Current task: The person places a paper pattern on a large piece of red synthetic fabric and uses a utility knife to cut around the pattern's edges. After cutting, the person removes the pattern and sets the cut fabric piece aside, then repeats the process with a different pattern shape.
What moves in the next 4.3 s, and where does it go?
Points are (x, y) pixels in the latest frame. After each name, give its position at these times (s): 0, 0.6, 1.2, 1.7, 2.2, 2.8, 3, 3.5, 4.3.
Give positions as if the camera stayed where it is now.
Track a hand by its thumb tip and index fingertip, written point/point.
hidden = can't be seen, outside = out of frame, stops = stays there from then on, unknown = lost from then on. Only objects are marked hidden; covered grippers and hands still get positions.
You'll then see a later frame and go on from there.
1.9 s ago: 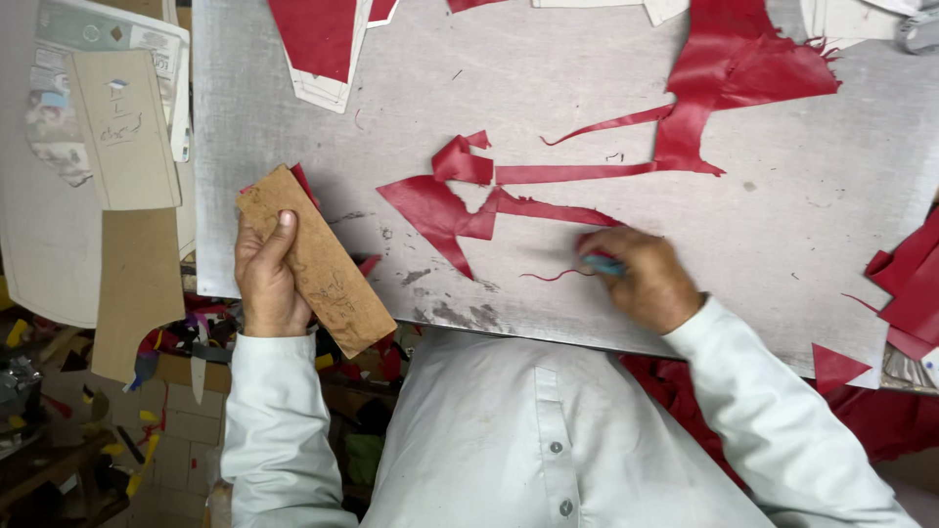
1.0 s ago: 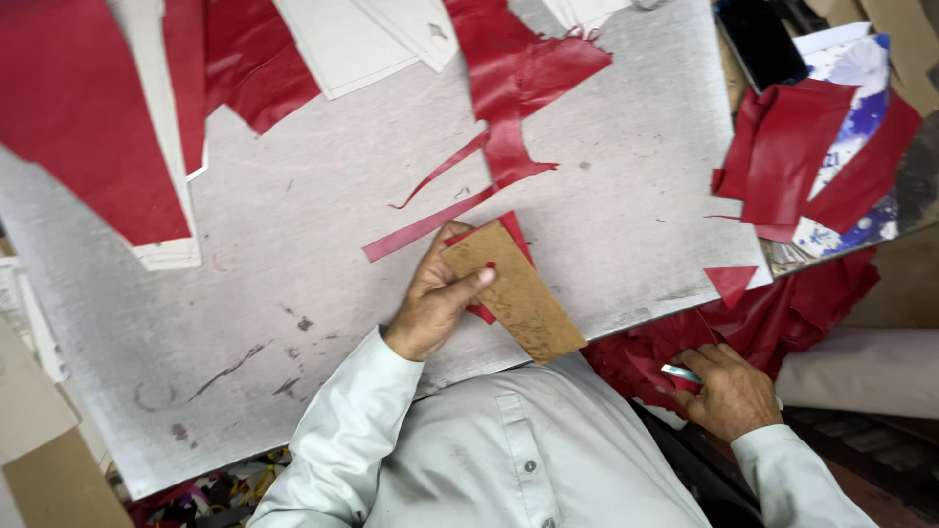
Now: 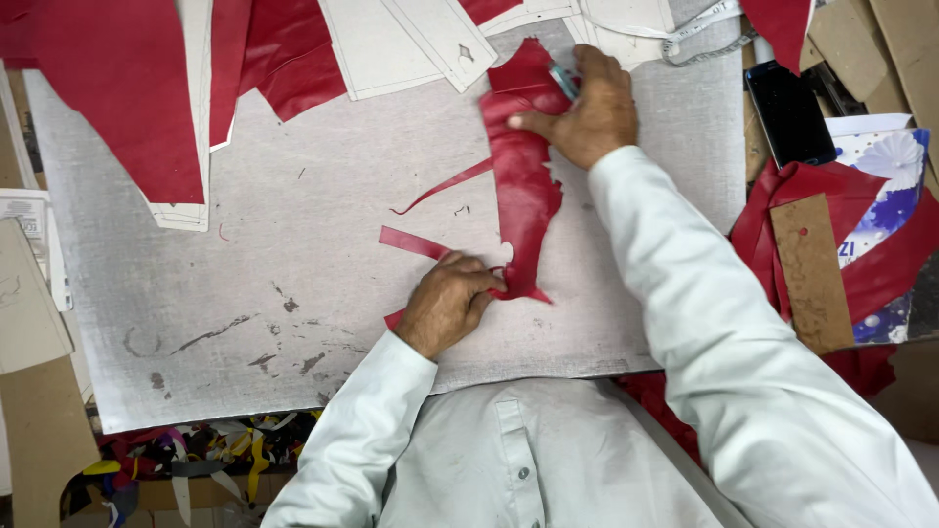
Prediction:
teal utility knife: (565, 82) (461, 287) (635, 434) (700, 407) (581, 123) stops
ragged red fabric offcut with thin strips: (521, 169) (459, 293) (513, 374) (641, 448) hidden hidden hidden hidden hidden
large red fabric sheet: (821, 389) (821, 389) (821, 389) (821, 389) (821, 389) (842, 369) (843, 365) (837, 383) (806, 400)
left hand: (487, 293)/(499, 286) (446, 289)/(450, 272) (472, 366)/(462, 344) (636, 428)/(648, 415) (547, 305)/(548, 300) (507, 315)/(497, 269) (493, 315)/(480, 268) (506, 312)/(492, 267) (515, 314)/(493, 272)
right hand: (524, 109)/(577, 43) (447, 317)/(425, 266) (630, 445)/(616, 403) (684, 439)/(686, 399) (573, 393)/(584, 395) (771, 384)/(787, 426) (795, 392)/(796, 417) (754, 382)/(802, 401) (829, 435)/(834, 428)

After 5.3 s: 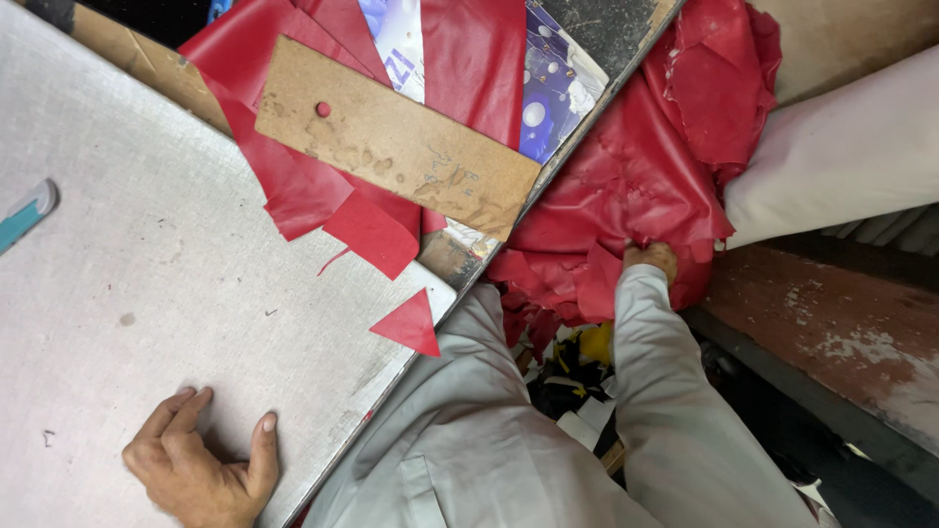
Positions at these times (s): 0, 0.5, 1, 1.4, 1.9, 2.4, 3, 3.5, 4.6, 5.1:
large red fabric sheet: (653, 154) (678, 270) (771, 347) outside (747, 382) (638, 341) (764, 420) outside outside outside
left hand: (267, 414)/(198, 403) (287, 403)/(214, 379) (372, 463)/(331, 394) (538, 499)/(561, 376) (676, 349)/(666, 273) (680, 331)/(679, 243) (598, 423)/(584, 258) outside outside unknown
right hand: (620, 221)/(653, 226) (790, 277)/(810, 247) outside outside outside (685, 329)/(705, 280) (889, 297)/(904, 272) (698, 202)/(747, 159) outside unknown

